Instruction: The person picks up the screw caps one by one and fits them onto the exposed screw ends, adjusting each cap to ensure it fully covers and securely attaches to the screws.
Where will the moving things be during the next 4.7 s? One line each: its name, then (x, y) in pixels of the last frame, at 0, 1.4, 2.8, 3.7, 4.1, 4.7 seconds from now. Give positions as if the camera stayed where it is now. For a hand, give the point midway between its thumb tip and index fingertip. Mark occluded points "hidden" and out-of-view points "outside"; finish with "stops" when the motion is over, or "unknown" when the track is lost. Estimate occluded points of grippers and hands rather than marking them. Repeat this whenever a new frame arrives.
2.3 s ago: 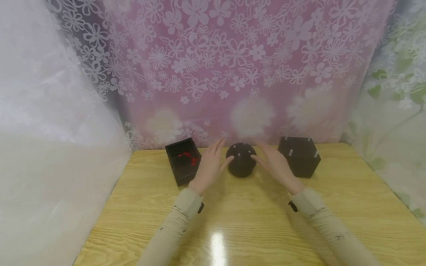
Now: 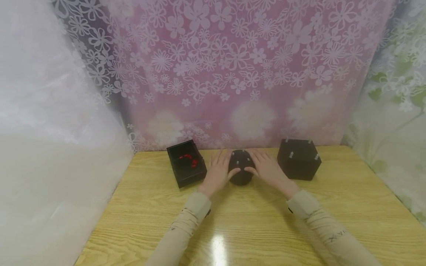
black ball with protruding screws: (241, 167) (240, 172) (239, 176) (239, 179) (239, 181) (238, 183)
right hand: (249, 159) (250, 163) (249, 167) (249, 171) (250, 173) (249, 176)

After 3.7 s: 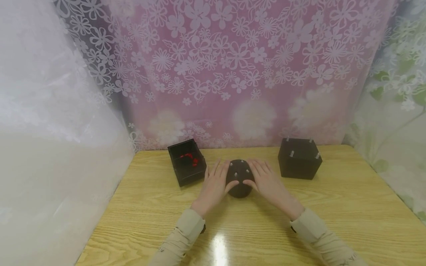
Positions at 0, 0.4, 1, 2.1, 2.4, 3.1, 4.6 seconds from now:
black ball with protruding screws: (240, 178) (239, 180) (239, 182) (239, 186) stops
right hand: (250, 170) (250, 172) (250, 175) (249, 179) stops

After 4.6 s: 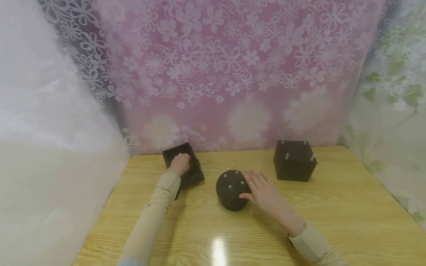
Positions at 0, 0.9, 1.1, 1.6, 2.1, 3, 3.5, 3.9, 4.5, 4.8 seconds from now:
red screw cap: hidden (190, 164) (189, 165) (190, 171) (194, 177) (209, 177) (216, 174) (219, 172) (223, 170) (224, 173)
left hand: (194, 164) (193, 167) (194, 167) (197, 170) (202, 173) (215, 173) (222, 170) (225, 169) (227, 166) (229, 169)

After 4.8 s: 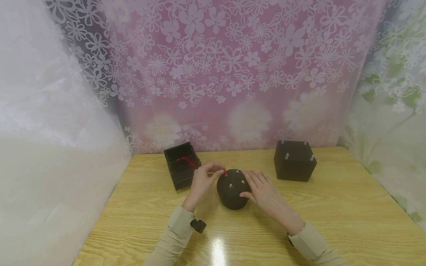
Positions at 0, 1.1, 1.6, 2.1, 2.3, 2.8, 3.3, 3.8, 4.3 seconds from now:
left hand: (229, 168) (232, 171) (229, 169) (225, 167) (224, 167) (209, 163) (197, 149) (195, 151) (195, 156)

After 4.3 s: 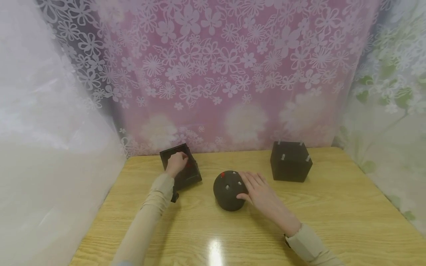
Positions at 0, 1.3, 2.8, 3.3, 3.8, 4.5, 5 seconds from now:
red screw cap: hidden hidden (195, 172) (201, 169) (209, 165) (217, 163) (226, 160)
left hand: (192, 157) (193, 165) (202, 169) (207, 167) (214, 163) (223, 160) (232, 158)

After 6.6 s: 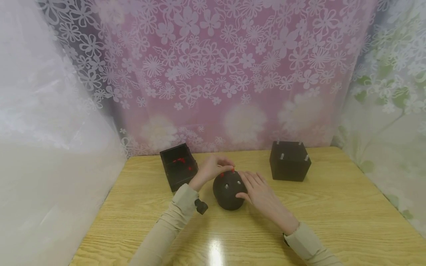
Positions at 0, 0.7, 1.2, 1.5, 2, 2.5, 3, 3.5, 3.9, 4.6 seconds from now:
left hand: (238, 166) (239, 168) (233, 154) (226, 153) (203, 145) (192, 146) (190, 156) (193, 164) stops

